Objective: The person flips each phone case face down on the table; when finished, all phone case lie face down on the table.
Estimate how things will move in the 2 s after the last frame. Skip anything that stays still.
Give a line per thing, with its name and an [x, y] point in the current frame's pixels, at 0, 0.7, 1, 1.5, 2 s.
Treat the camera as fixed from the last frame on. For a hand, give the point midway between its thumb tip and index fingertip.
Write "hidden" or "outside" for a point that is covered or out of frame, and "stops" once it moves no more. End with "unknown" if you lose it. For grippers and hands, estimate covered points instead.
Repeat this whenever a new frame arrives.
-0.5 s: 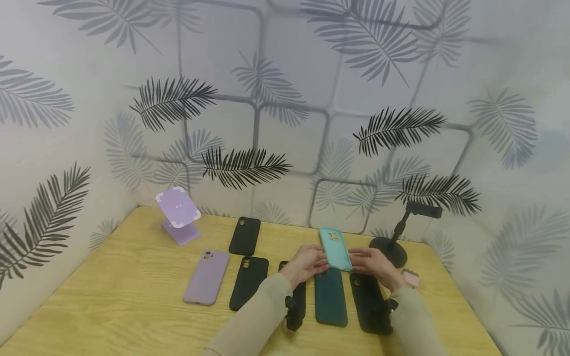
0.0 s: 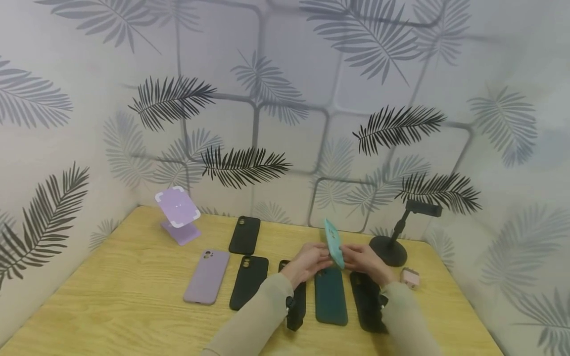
right hand: [337, 243] [337, 238] [340, 238] [345, 246] [348, 250]

